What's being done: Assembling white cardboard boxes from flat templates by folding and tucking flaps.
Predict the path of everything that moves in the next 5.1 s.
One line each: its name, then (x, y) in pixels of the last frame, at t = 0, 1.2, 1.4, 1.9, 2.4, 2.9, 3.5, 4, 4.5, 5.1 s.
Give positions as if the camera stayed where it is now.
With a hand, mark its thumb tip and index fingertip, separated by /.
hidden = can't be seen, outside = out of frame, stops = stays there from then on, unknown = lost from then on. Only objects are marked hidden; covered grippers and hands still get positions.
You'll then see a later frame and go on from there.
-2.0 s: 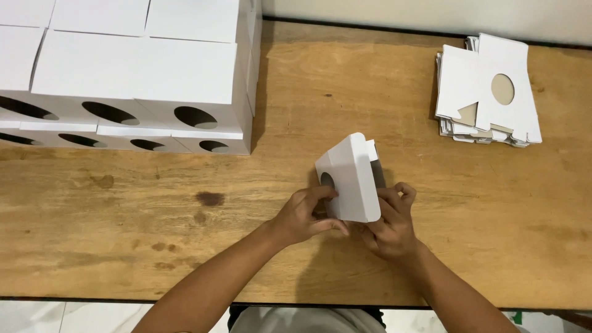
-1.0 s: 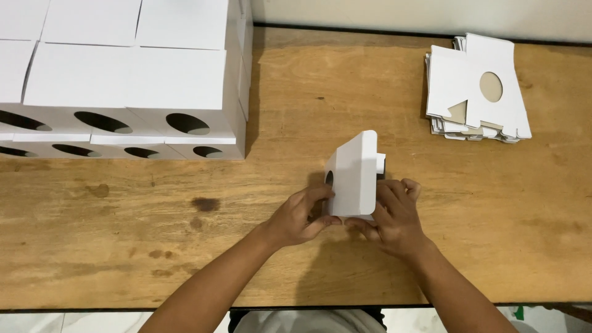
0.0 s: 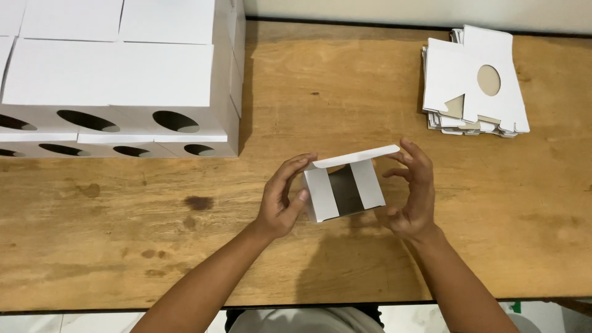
white cardboard box with oval window: (344, 186) (339, 189) (341, 190) (338, 190) (337, 191) (340, 194) (326, 179) (175, 44) outside outside
left hand: (307, 189)/(308, 160) (339, 223)/(329, 180) (338, 227)/(330, 183) (333, 239)/(335, 193) (324, 218)/(336, 198) (330, 212)/(319, 172) (318, 195)/(309, 167) (140, 57)/(96, 4) outside outside
right hand: (390, 217)/(403, 153) (361, 214)/(359, 196) (361, 208)/(355, 205) (370, 215)/(353, 206) (352, 216)/(348, 210) (383, 196)/(369, 178) (358, 208)/(360, 175) (287, 89)/(291, 13) outside outside

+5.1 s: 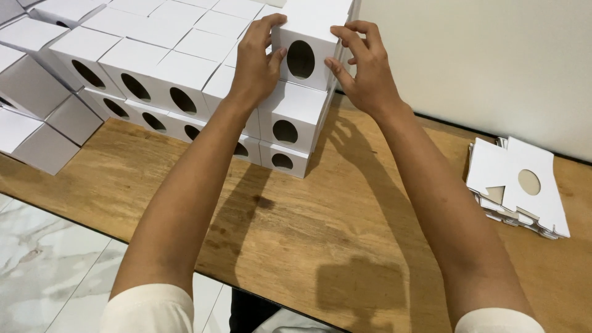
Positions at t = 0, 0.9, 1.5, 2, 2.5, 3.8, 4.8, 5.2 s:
white cardboard box with oval window: (307, 43) (338, 55) stops
white cardboard box template with oval window: (515, 183) (515, 183) (516, 179) (519, 180) (414, 194) (377, 228) stops
left hand: (281, 49)/(286, 20) (457, 240)/(464, 217) (472, 235)/(465, 212) (473, 214)/(461, 204) (393, 181)/(393, 175) (402, 239)/(411, 214) stops
right hand: (327, 60)/(332, 32) (496, 223)/(503, 202) (472, 197)/(474, 180) (507, 192)/(514, 188) (437, 247)/(454, 229) (413, 237)/(409, 228) (426, 211)/(428, 209) (437, 247)/(431, 248)

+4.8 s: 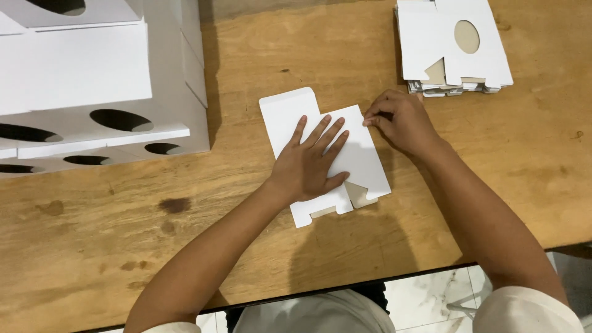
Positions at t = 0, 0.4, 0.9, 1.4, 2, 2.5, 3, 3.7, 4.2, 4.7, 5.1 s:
white cardboard box template with oval window: (326, 159) (325, 158) (331, 173) (330, 172) (329, 172) (341, 172) (357, 118) (363, 151) (361, 152) (344, 142) (345, 138)
left hand: (347, 175)/(348, 134) (348, 175)/(347, 135) (336, 194)/(326, 162) (347, 196)/(348, 159) (347, 197)/(349, 155) (337, 158)/(311, 120) (360, 131)/(341, 4) (305, 128)/(303, 101) (326, 167)/(321, 126) (327, 135)/(312, 108) (327, 159)/(313, 116)
right hand: (366, 123)/(367, 119) (387, 159)/(382, 163) (376, 159)/(371, 118) (371, 139)/(367, 139) (379, 189)/(371, 192) (363, 165)/(380, 117) (381, 99)/outside (431, 170)/(566, 21) (439, 171)/(471, 74) (387, 167)/(387, 99) (391, 163)/(370, 123)

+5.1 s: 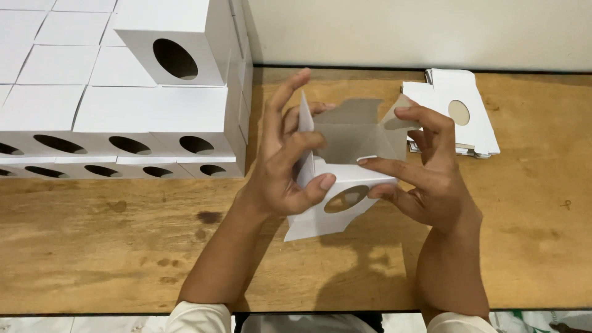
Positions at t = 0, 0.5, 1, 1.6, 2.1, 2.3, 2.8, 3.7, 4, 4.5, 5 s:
white cardboard box template with oval window: (344, 166) (378, 136) (365, 152) (349, 154) (355, 170) (358, 162) (355, 136) (371, 116) (370, 107) (372, 110) (381, 106)
left hand: (331, 173)/(326, 151) (329, 141)/(302, 104) (343, 157)/(359, 143) (330, 134)/(340, 124) (338, 152)/(351, 137) (348, 159)/(361, 148) (349, 154)/(371, 141) (366, 155)/(351, 105) (362, 153)/(322, 101) (356, 149)/(348, 112) (378, 164)/(370, 123)
right hand: (374, 187)/(363, 161) (376, 195)/(416, 121) (379, 212)/(386, 132) (400, 225)/(371, 150) (370, 171)/(366, 134) (361, 147)/(376, 120) (387, 131)/(451, 111) (399, 136)/(426, 89) (419, 128)/(415, 90) (404, 180)/(412, 96) (401, 138)/(447, 111)

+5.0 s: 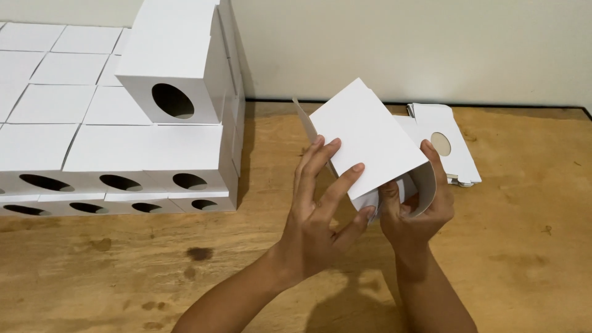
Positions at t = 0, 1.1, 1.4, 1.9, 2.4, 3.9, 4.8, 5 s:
white cardboard box template with oval window: (368, 148) (339, 159) (348, 152) (349, 144) (349, 139) (346, 210) (335, 228) (335, 228)
left hand: (369, 203)/(359, 167) (312, 188)/(283, 170) (342, 211)/(317, 177) (345, 208)/(323, 182) (345, 208)/(321, 175) (331, 248)/(327, 229) (330, 255)/(312, 235) (330, 254)/(307, 236)
right hand: (388, 176)/(429, 150) (380, 271)/(403, 158) (381, 221)/(396, 178) (386, 191)/(415, 175) (392, 194)/(430, 146) (382, 213)/(380, 179) (347, 255)/(341, 228) (348, 254)/(352, 222)

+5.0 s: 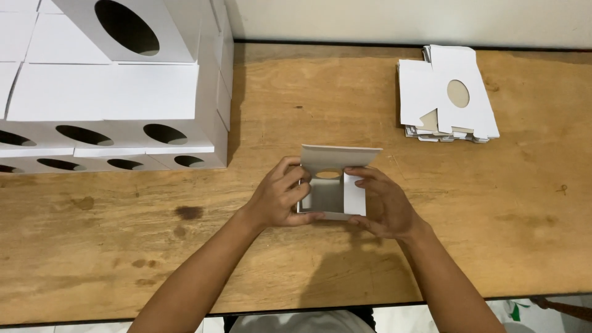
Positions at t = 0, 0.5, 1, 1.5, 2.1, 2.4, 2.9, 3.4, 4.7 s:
white cardboard box template with oval window: (333, 190) (335, 188) (342, 194) (345, 196) (338, 192) (335, 183) (337, 192) (335, 184) (336, 183)
left hand: (327, 217)/(302, 197) (324, 226)/(319, 192) (341, 223)/(330, 201) (341, 225)/(338, 200) (331, 227)/(326, 196) (327, 219)/(299, 171) (324, 238)/(321, 190) (325, 211)/(323, 188) (328, 215)/(329, 185)
right hand: (346, 217)/(353, 183) (344, 215)/(357, 202) (336, 224)/(343, 206) (343, 227)/(357, 212) (340, 234)/(340, 212) (372, 245)/(405, 213) (383, 243)/(392, 170) (337, 214)/(345, 184) (344, 212)/(338, 195)

